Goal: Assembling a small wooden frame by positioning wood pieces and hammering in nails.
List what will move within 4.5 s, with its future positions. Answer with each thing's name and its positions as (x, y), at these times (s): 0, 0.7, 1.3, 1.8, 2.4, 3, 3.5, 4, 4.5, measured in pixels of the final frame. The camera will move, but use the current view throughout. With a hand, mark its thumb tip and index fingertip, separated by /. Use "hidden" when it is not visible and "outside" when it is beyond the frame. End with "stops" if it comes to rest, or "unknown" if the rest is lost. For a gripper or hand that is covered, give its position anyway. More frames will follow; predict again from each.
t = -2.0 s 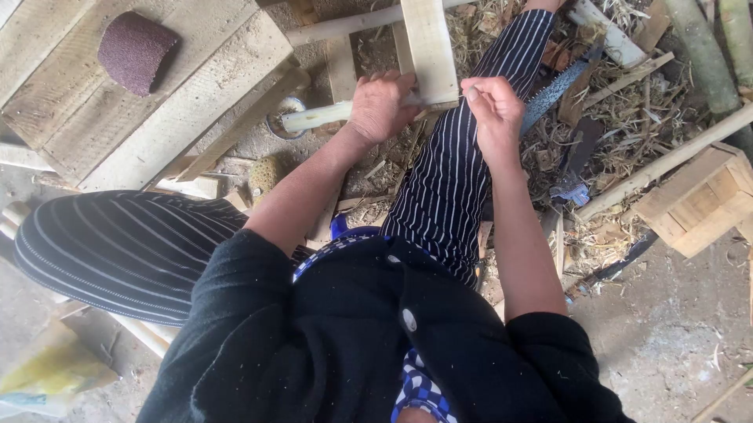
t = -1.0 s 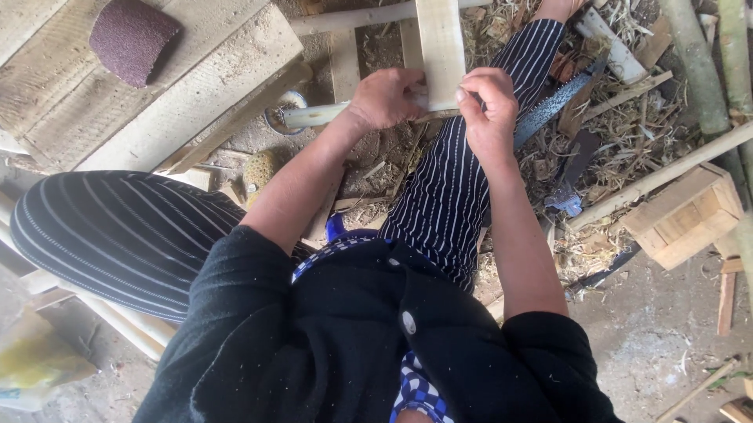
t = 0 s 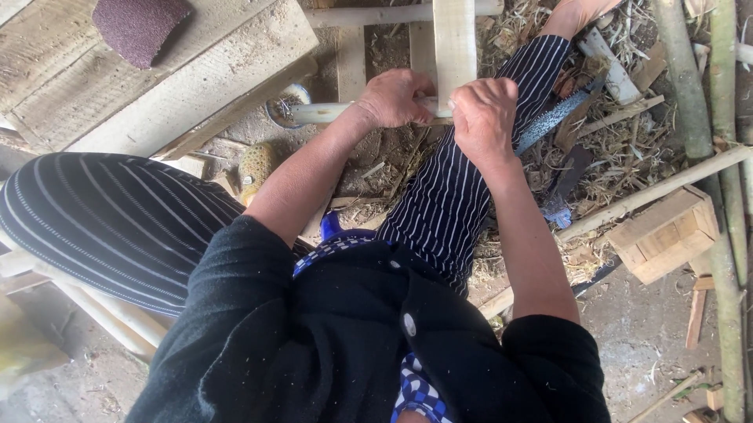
small wooden frame: (412, 62) (411, 63) (422, 64) (425, 42) (423, 52) (439, 64) (425, 67) stops
short wooden block: hidden hidden hidden hidden (391, 13) (426, 103) (415, 137) (427, 124) (430, 122)
left hand: (427, 122)/(433, 100) (427, 122)/(416, 91) (394, 63)/(398, 71) (436, 100)/(446, 94) (397, 53)/(405, 36) (433, 147)/(454, 115) (414, 162)/(412, 139) (425, 140)/(429, 140) (429, 128)/(430, 125)

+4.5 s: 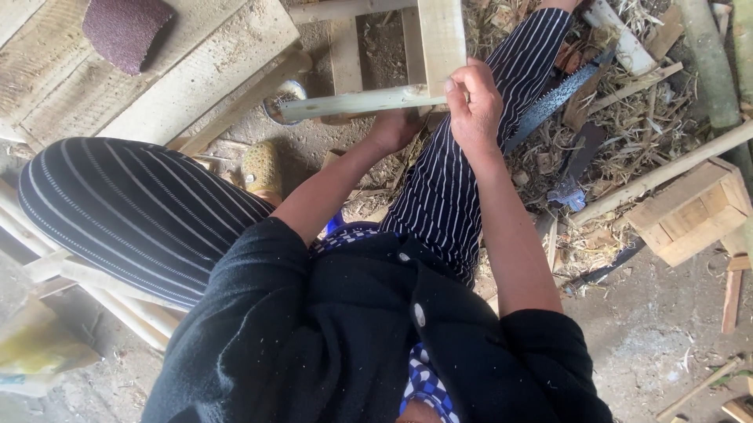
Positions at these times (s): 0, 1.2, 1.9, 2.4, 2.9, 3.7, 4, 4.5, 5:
left hand: (425, 117)/(425, 114) (416, 155)/(432, 118) (421, 100)/(417, 93) (418, 101)/(419, 92) (436, 98)/(431, 95) (448, 99)/(436, 98) (444, 98)/(437, 97) (432, 97)/(431, 90) (449, 100)/(433, 97)
right hand: (453, 84)/(454, 88) (459, 79)/(459, 89) (447, 85)/(448, 96) (451, 85)/(451, 100) (442, 88)/(444, 97) (443, 90)/(444, 93) (446, 87)/(450, 99) (445, 86)/(447, 99) (439, 91)/(445, 94)

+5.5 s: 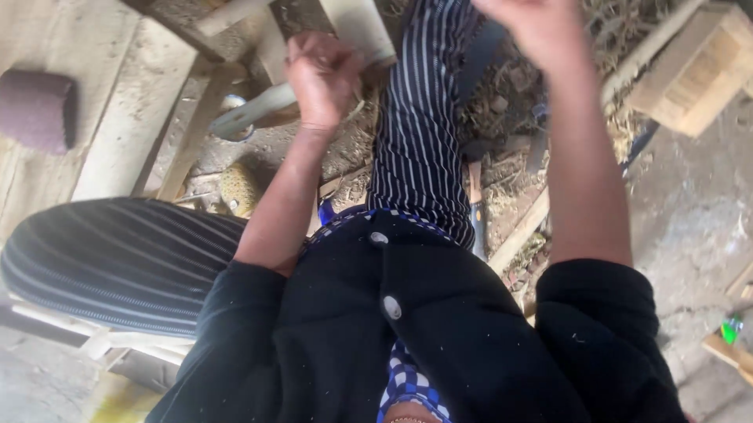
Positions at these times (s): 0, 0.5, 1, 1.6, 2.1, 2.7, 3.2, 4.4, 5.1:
claw hammer: (475, 186) (475, 186) (474, 183) (518, 152) (410, 79) (372, 76) (373, 78) (390, 74) (372, 82)
right hand: (446, 4)/(451, 0) (517, 162)/(522, 167) (463, 190)/(475, 186) (511, 156)/(511, 149) (441, 89)/(434, 66) (415, 87)/(416, 51) (416, 87)/(420, 56) (423, 84)/(419, 65) (419, 81)/(410, 63)

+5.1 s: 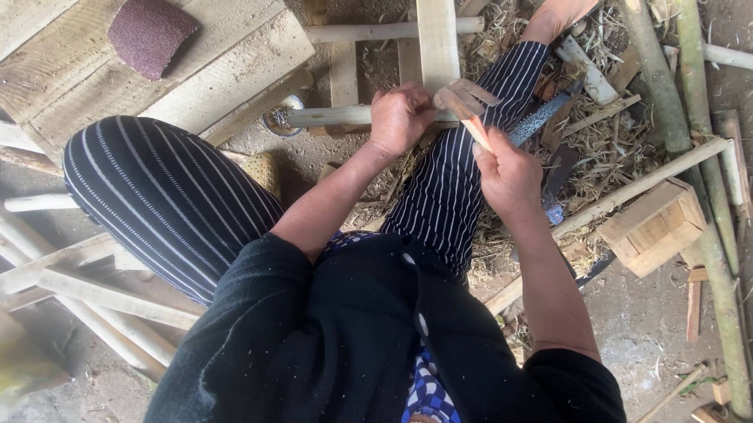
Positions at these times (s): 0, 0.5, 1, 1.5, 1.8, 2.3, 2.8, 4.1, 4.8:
claw hammer: (478, 129) (480, 129) (488, 129) (475, 130) (493, 119) (501, 113) (500, 126) (486, 124) (496, 122)
left hand: (436, 114)/(431, 112) (435, 114)/(432, 112) (433, 114)/(429, 104) (430, 111)/(428, 99) (420, 114)/(427, 87) (420, 111)/(430, 88) (432, 111)/(428, 105) (436, 111)/(430, 110) (431, 117)/(426, 99)
right hand: (487, 145)/(482, 129) (487, 145)/(485, 127) (492, 151)/(494, 129) (476, 149)/(485, 134) (488, 141)/(503, 116) (497, 137)/(506, 111) (498, 149)/(503, 127) (484, 149)/(500, 125) (499, 140)/(500, 117)

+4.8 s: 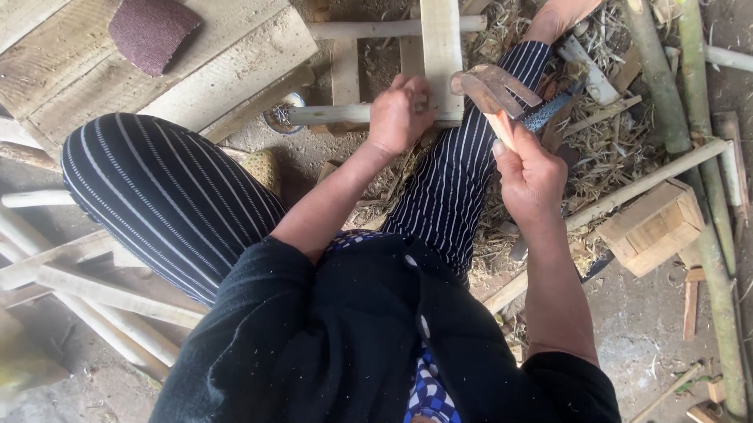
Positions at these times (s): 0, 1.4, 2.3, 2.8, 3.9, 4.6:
claw hammer: (500, 123) (467, 118) (472, 122) (474, 121) (494, 109) (508, 113)
left hand: (433, 117)/(428, 98) (426, 109)/(429, 88) (428, 120)/(417, 113) stops
right hand: (503, 141)/(504, 118) (483, 140)/(485, 131) (490, 142)/(485, 132) (492, 140)/(488, 127) (506, 139)/(501, 121) (511, 145)/(513, 120)

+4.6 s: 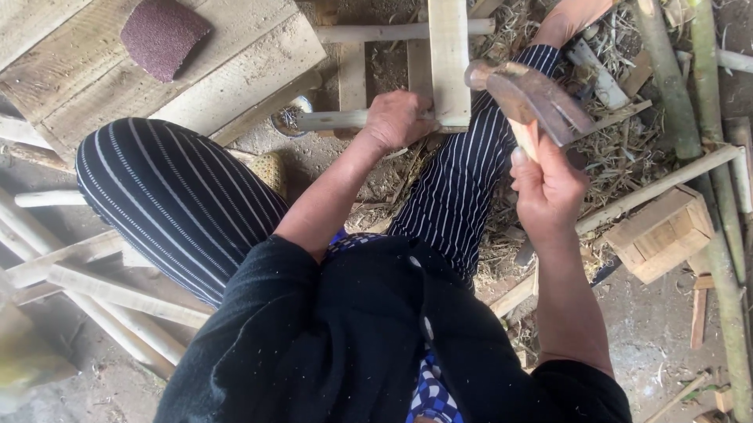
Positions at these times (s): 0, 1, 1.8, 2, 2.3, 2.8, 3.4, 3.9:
claw hammer: (526, 129) (502, 149) (526, 136) (549, 146) (502, 141) (519, 149) (505, 260) (482, 307)
left hand: (433, 129)/(424, 122) (433, 129)/(426, 120) (432, 130)/(425, 121) (434, 130)/(426, 120) (431, 130)/(429, 115) (429, 130)/(425, 117) (411, 128)/(407, 115) (441, 113)/(416, 112)
right hand: (522, 153)/(524, 128) (495, 168)/(495, 159) (511, 155)/(507, 145) (520, 166)/(511, 164) (487, 157)/(486, 148) (493, 164)/(493, 154) (491, 257)/(494, 264) (571, 210)/(579, 204)

